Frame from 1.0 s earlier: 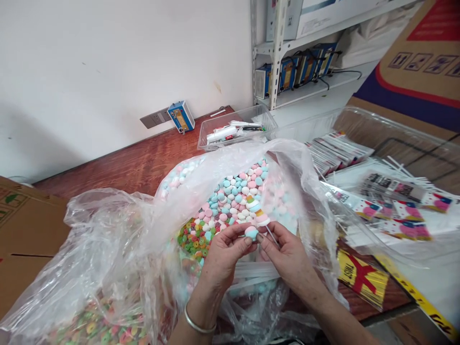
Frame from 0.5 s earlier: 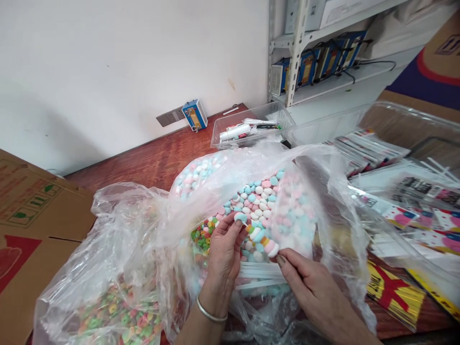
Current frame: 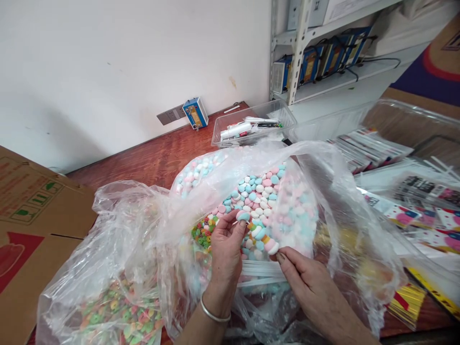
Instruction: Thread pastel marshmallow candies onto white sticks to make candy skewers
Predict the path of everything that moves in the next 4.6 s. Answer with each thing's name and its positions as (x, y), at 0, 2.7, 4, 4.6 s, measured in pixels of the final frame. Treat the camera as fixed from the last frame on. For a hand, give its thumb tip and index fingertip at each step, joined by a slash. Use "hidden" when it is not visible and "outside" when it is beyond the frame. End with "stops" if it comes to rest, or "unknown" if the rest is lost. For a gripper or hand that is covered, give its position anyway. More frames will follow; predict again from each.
candy skewer with orange gummy rings: (264, 240) hidden (121, 303) (121, 303)
right hand: (278, 256)/(276, 270) (244, 300)/(244, 303) (279, 261)/(274, 262) (293, 232)/(290, 234)

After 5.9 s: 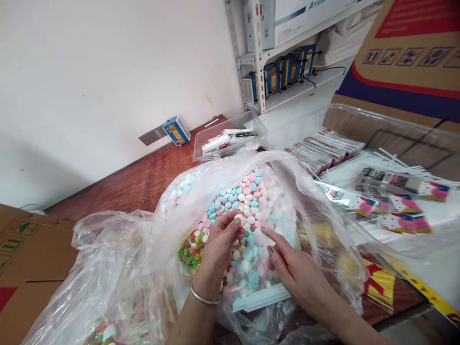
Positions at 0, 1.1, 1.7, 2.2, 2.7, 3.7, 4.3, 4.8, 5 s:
white skewer stick with marshmallows and green gummy rings: (263, 233) (246, 241) (251, 247) (247, 256) (240, 260) (232, 261) (233, 262) (238, 258) (240, 253)
pink and white marshmallow: (239, 219) (237, 229) (244, 235) (243, 251) (237, 256) (229, 256) (230, 258) (236, 254) (238, 249)
green gummy ring: hidden hidden hidden hidden hidden hidden (216, 248) (230, 246) (232, 242)
left hand: (242, 220)/(241, 213) (237, 229)/(236, 221) (245, 238)/(246, 230) (201, 252)/(205, 240) (193, 239)/(198, 235) (205, 235)/(205, 233) (219, 244)/(217, 240) (229, 246)/(229, 246) (231, 243)/(232, 243)
right hand: (273, 250)/(261, 233) (259, 263)/(247, 243) (258, 259)/(248, 245) (248, 260)/(255, 272) (244, 264)/(251, 277) (238, 265)/(244, 278) (239, 266)/(242, 280) (241, 263)/(240, 268) (248, 262)/(246, 271)

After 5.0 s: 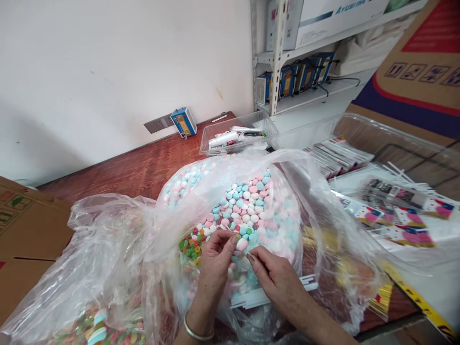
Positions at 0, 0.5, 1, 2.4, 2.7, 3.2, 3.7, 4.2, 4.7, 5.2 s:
white skewer stick with marshmallows and green gummy rings: (244, 248) (277, 230) (281, 229) (288, 217) (281, 223) (267, 228) (260, 230) (257, 236) (250, 252) (250, 254)
pink and white marshmallow: (241, 244) (275, 228) (279, 227) (288, 216) (280, 221) (266, 227) (258, 228) (258, 235) (253, 255) (252, 256)
green gummy ring: (236, 237) (272, 221) (276, 219) (285, 208) (278, 210) (262, 216) (253, 218) (251, 229) (246, 247) (245, 247)
blue and white marshmallow: hidden hidden hidden (261, 205) (266, 233) (257, 240) (254, 242) (237, 232) (229, 228) (232, 230)
left hand: (236, 237)/(236, 238) (241, 210)/(246, 208) (241, 208)/(245, 201) (263, 210)/(261, 201) (272, 240)/(267, 226) (258, 244)/(256, 229) (252, 241)/(253, 234) (239, 234)/(234, 227) (230, 230)/(227, 223) (235, 232)/(229, 224)
right hand: (251, 258)/(249, 267) (280, 239)/(279, 249) (284, 237)/(282, 247) (290, 228)/(283, 229) (271, 235)/(269, 231) (262, 248)/(262, 246) (261, 245)/(257, 242) (264, 250)/(259, 258) (262, 269)/(257, 283) (258, 268)/(258, 287)

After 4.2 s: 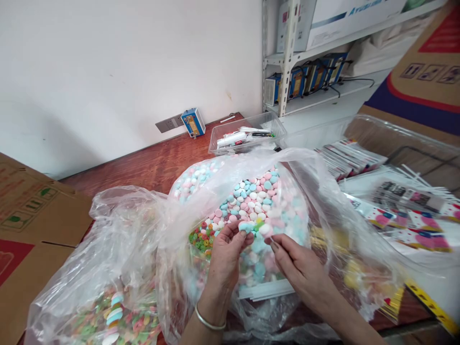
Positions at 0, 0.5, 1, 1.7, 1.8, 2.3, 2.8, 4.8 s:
white skewer stick with marshmallows and green gummy rings: (265, 231) (258, 247) (258, 248) (255, 246) (255, 245) (258, 241) (252, 256) (238, 251)
pink and white marshmallow: (266, 230) (261, 249) (260, 250) (256, 248) (256, 248) (261, 244) (254, 257) (240, 254)
green gummy ring: (259, 224) (254, 242) (253, 242) (250, 239) (251, 238) (256, 238) hidden hidden
blue and white marshmallow: (246, 227) (238, 223) (241, 224) (243, 227) (245, 227) (250, 231) hidden (230, 244)
left hand: (248, 229)/(243, 222) (239, 225)/(236, 219) (244, 227)/(238, 219) (244, 230)/(242, 223) (245, 232)/(243, 224) (243, 237)/(242, 228) (241, 229)/(248, 241) unknown
right hand: (272, 245)/(267, 252) (269, 263)/(264, 275) (266, 261)/(265, 280) (260, 259)/(261, 277) (260, 258)/(262, 276) (261, 252)/(267, 270) (261, 269)/(256, 267) (248, 262)/(250, 274)

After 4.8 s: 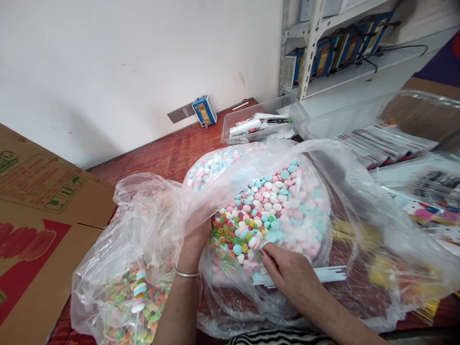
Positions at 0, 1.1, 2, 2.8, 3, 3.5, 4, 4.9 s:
white skewer stick with marshmallows and green gummy rings: (252, 241) (256, 236) (251, 240) (264, 241) (266, 239) (290, 218) (309, 214) (306, 214)
pink and white marshmallow: (254, 243) (258, 240) (255, 245) (276, 233) (280, 232) (294, 224) (312, 219) (310, 219)
blue and white marshmallow: (244, 233) (249, 228) (243, 232) (266, 221) (270, 219) (285, 212) (304, 207) (302, 207)
right hand: (263, 252)/(265, 263) (267, 250)/(265, 261) (263, 254)/(266, 268) (274, 252)/(269, 258) (274, 250)/(269, 255) (299, 231)/(299, 244) (319, 227)/(313, 237) (317, 228)/(312, 238)

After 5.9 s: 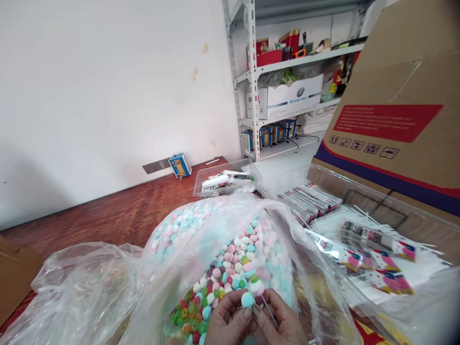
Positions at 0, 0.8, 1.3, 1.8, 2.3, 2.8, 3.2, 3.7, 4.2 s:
white skewer stick with marshmallows and green gummy rings: (253, 280) (247, 300) (241, 321) (242, 321) (239, 318) (239, 314) (233, 307) (222, 312) (212, 334)
pink and white marshmallow: (257, 287) (252, 308) (249, 333) (249, 332) (246, 332) (244, 328) (241, 319) (230, 328) outside
blue and white marshmallow: (249, 271) (240, 289) (234, 313) (234, 311) (233, 311) (235, 306) (232, 303) (220, 310) (212, 330)
blue and white marshmallow: (247, 300) (218, 287) (213, 289) (214, 289) (220, 290) (226, 290) (220, 290) (206, 296) (192, 317)
left hand: (250, 306)/(248, 294) (220, 289)/(217, 280) (215, 293)/(211, 282) (217, 293)/(212, 284) (221, 297)/(218, 286) (225, 299)/(224, 287) (212, 300)/(213, 284) (206, 292)/(215, 283) (200, 318)/(204, 309)
right hand: (253, 303)/(253, 308) (256, 322)/(252, 334) outside outside outside (245, 340)/outside (243, 328)/outside outside outside

